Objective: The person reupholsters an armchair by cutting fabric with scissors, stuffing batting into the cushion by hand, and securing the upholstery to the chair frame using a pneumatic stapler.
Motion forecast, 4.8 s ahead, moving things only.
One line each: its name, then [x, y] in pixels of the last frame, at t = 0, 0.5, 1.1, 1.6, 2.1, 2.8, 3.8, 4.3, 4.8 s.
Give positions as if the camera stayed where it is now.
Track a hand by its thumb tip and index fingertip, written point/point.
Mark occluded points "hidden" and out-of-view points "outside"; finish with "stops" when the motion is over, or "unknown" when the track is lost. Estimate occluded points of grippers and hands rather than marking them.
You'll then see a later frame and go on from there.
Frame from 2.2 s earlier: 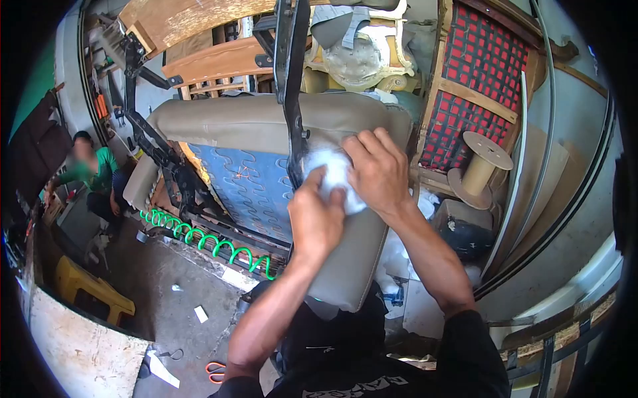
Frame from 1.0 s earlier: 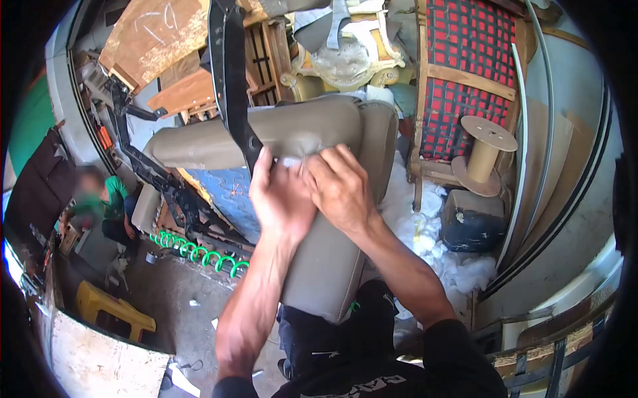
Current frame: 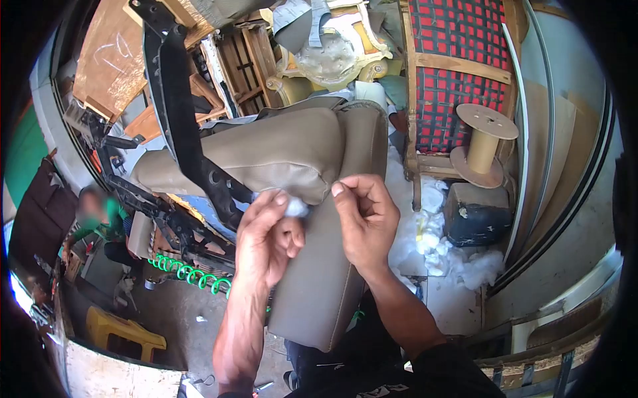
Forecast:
wad of white batting: [293, 206] [282, 197] [275, 200] [274, 196] [271, 199] [282, 194] stops
left hand: [275, 194]/[288, 192] [312, 224]/[281, 191] [317, 207]/[311, 205] [305, 228]/[283, 196] [319, 208]/[319, 205] [317, 210]/[319, 221] [304, 196]/[303, 197] [308, 220]/[303, 204] [310, 218]/[308, 204]
right hand: [338, 184]/[344, 184] [339, 197]/[346, 193] [336, 202]/[344, 199] [335, 208]/[342, 205] [331, 206]/[338, 204] [331, 203]/[332, 170] [324, 216]/[331, 173] [325, 212]/[334, 172] [330, 211]/[334, 171]

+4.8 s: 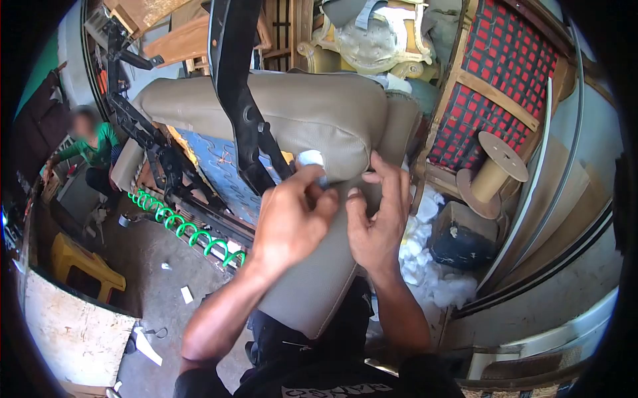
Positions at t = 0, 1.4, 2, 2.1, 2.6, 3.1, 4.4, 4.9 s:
left hand: [335, 191]/[334, 177] [344, 159]/[353, 185] [326, 163]/[313, 157] [323, 163]/[312, 155] [302, 173]/[300, 164] [299, 168]/[297, 163] [314, 194]/[319, 162] [312, 196]/[311, 169]
right hand: [357, 191]/[375, 151] [362, 191]/[376, 167] [343, 163]/[346, 109] [341, 167]/[343, 111] [337, 169]/[317, 113] [339, 178]/[317, 143] [409, 241]/[412, 236] [369, 291]/[373, 293]

